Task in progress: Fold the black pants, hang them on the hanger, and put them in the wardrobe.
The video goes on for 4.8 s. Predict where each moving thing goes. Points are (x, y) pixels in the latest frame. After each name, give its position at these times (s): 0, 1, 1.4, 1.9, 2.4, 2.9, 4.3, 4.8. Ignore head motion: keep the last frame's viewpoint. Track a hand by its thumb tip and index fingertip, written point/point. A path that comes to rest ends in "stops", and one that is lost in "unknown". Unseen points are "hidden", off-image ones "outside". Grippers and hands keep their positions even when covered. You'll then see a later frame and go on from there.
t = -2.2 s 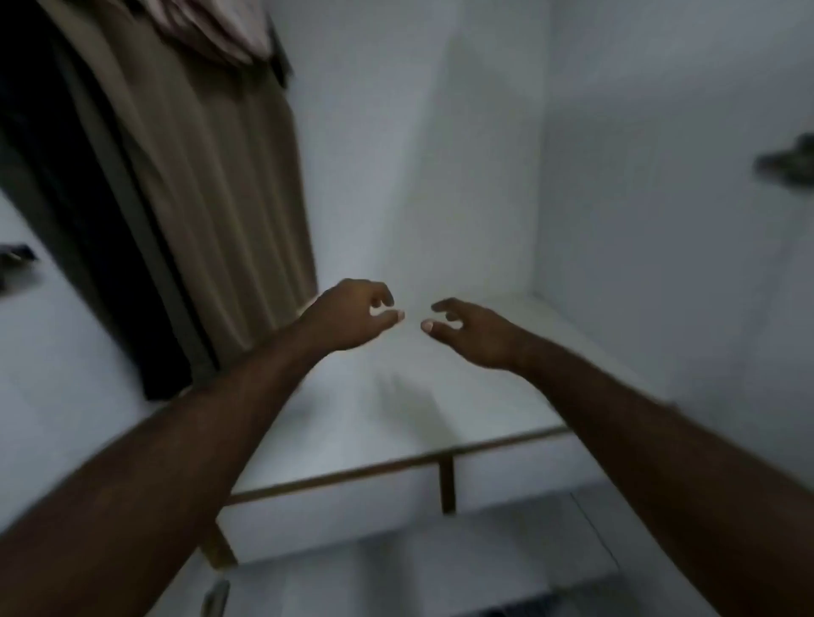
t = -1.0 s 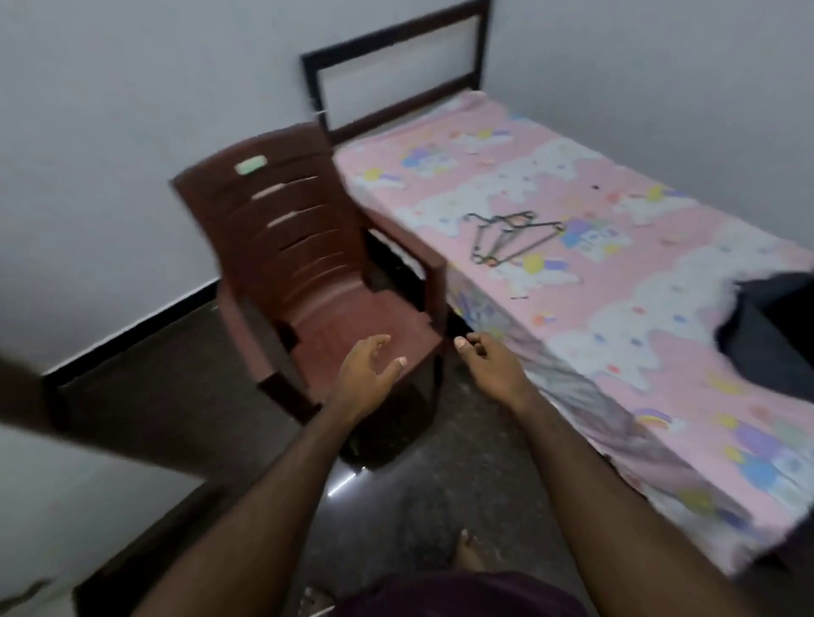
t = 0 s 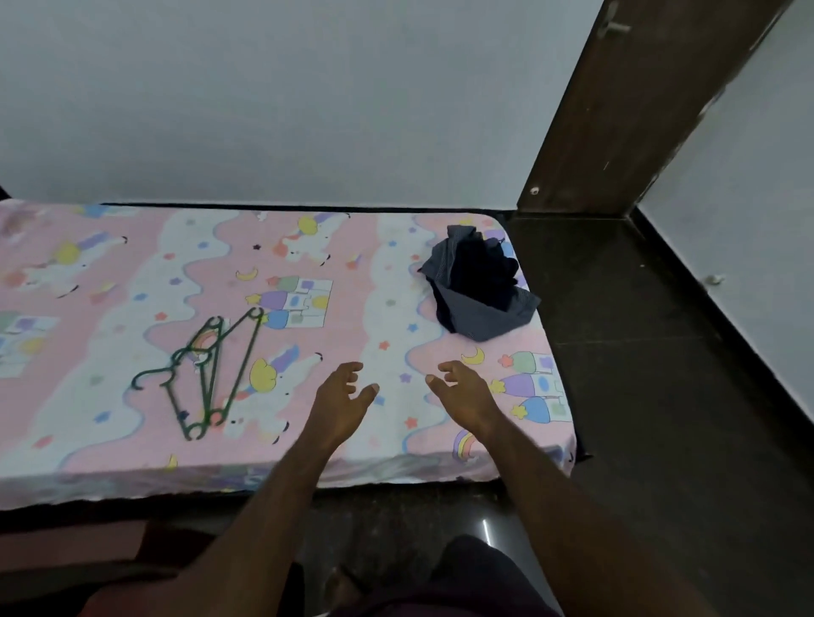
black pants: (483, 270) (483, 270) (478, 271) (485, 251) (477, 208) (375, 289) (351, 324) (371, 321)
grey striped pants: (477, 314) (477, 314) (477, 314) (436, 252) (467, 310) (467, 310) (456, 339) (490, 340)
left hand: (376, 385)/(362, 368) (421, 283)/(412, 280) (423, 289)/(417, 288) (467, 251)/(465, 264) (451, 210)/(475, 197) (351, 265)/(371, 285) (340, 317)/(335, 315) (365, 301)/(355, 308)
right hand: (428, 376)/(438, 368) (468, 299)/(478, 291) (486, 266)/(486, 266) (471, 266)/(469, 263) (500, 241)/(483, 258) (381, 294)/(371, 292) (447, 372)/(444, 366) (489, 385)/(500, 379)

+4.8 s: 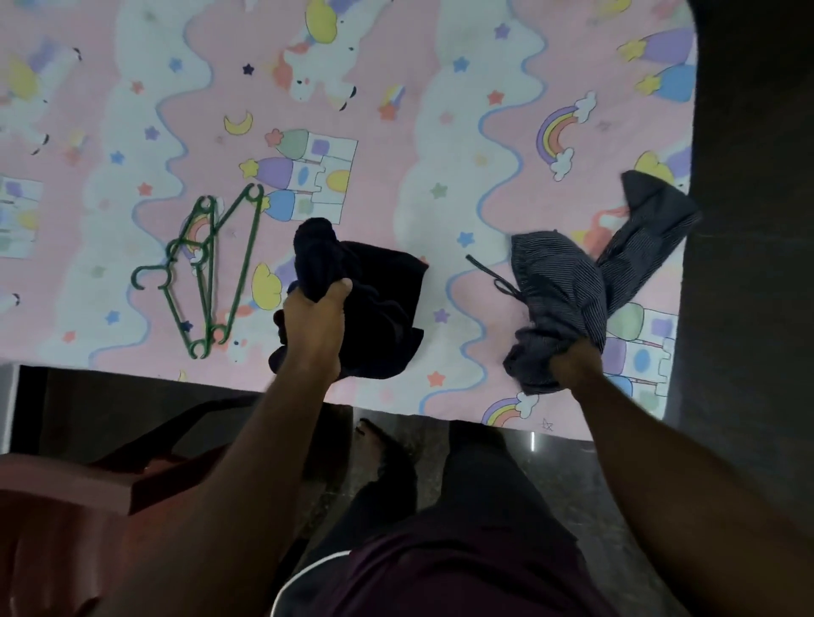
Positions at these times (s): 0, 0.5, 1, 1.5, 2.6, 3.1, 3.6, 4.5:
black pants: (362, 303) (283, 412) (36, 461) hidden hidden hidden hidden outside
left hand: (347, 278)/(338, 278) (274, 361)/(274, 329) outside outside unknown
right hand: (552, 365)/(573, 350) (202, 316)/(230, 321) outside unknown

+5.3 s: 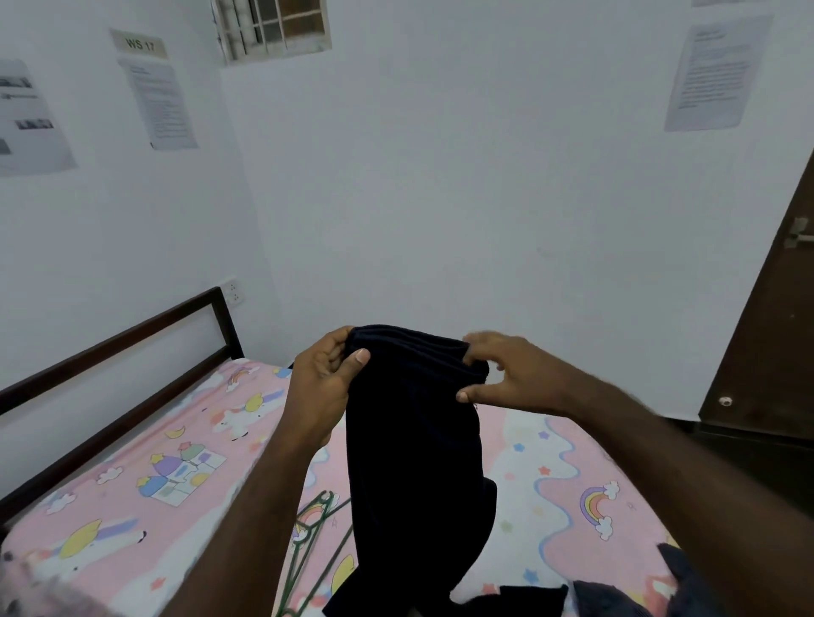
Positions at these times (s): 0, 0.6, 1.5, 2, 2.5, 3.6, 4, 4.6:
black pants: (417, 483) (410, 247) (405, 313) (418, 468) (407, 462) (391, 331) (483, 305) (485, 264)
left hand: (365, 352)/(367, 331) outside (396, 175)/(364, 71) (415, 343)/(394, 326) (379, 331)/(359, 316) (291, 139)/(285, 127) (427, 141)/(417, 128) (374, 174)/(381, 160)
right hand: (459, 396)/(459, 372) outside (395, 141)/(400, 133) (476, 399)/(489, 429) (491, 431)/(481, 437) (484, 292)/(484, 299) (569, 288)/(567, 296) (584, 265)/(590, 268)

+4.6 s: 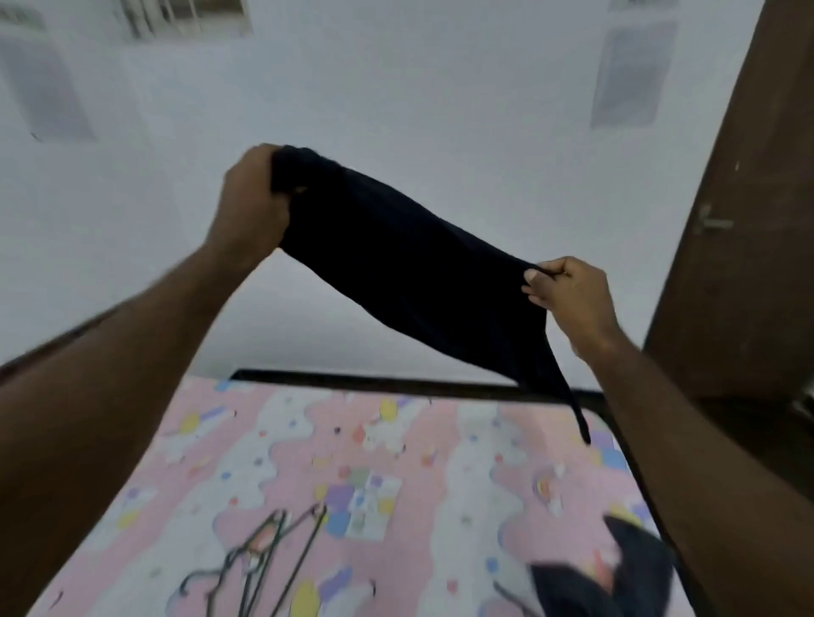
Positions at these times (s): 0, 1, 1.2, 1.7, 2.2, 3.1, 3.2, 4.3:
black pants: (426, 280) (412, 595) (444, 569) (485, 535) (465, 558) (456, 554) (454, 555) (422, 611)
left hand: (295, 184)/(303, 168) outside (322, 543)/(342, 531) (409, 610)/(392, 593) (402, 598)/(385, 578) (396, 570)/(388, 569) (396, 573)/(390, 576) (385, 596)/(370, 575)
right hand: (526, 276)/(532, 279) outside outside outside outside outside/(462, 616) outside/(460, 615) (442, 591)/(461, 591)

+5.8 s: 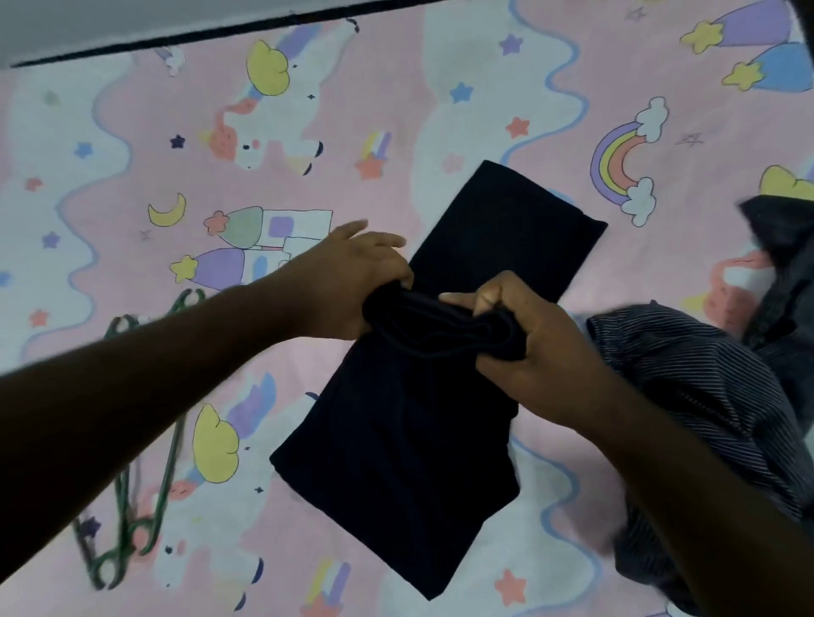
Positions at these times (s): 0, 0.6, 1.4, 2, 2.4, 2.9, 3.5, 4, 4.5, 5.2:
black pants: (432, 382) (448, 336) (451, 338) (456, 323) (467, 306) (513, 400) outside (319, 509) (533, 549) hidden
left hand: (376, 318)/(403, 293) (432, 261)/(396, 226) (333, 458)/(328, 435) (311, 455)/(302, 448) (133, 387)/(116, 453) unknown
right hand: (472, 352)/(477, 326) (567, 281)/(596, 266) (424, 511)/(437, 496) (434, 524)/(453, 493) (703, 541)/(733, 430) unknown

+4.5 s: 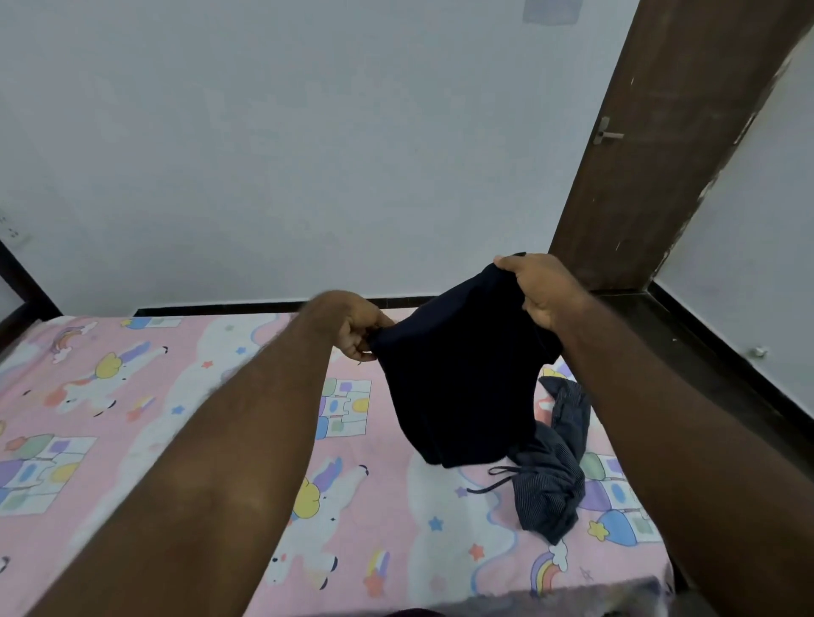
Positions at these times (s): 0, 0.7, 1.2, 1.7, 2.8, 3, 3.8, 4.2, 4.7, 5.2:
black pants: (460, 375) (423, 340) (450, 405) (505, 389) (376, 450) (376, 450) (401, 463) (394, 452) (383, 449) (390, 445)
left hand: (394, 331)/(388, 340) (370, 250)/(379, 243) (413, 365)/(411, 351) (515, 344)/(500, 348) (323, 558)/(320, 565) (374, 499)/(368, 497) (439, 418)/(430, 395) (428, 397)/(431, 395) (471, 438)/(466, 432) (465, 429)/(464, 431)
right hand: (491, 258)/(491, 267) (504, 254)/(513, 264) (545, 307)/(547, 290) (550, 254)/(560, 255) (413, 475)/(427, 467) (450, 437)/(469, 430) (459, 424)/(459, 419) (453, 409)/(452, 411) (475, 437)/(468, 426) (475, 427)/(467, 424)

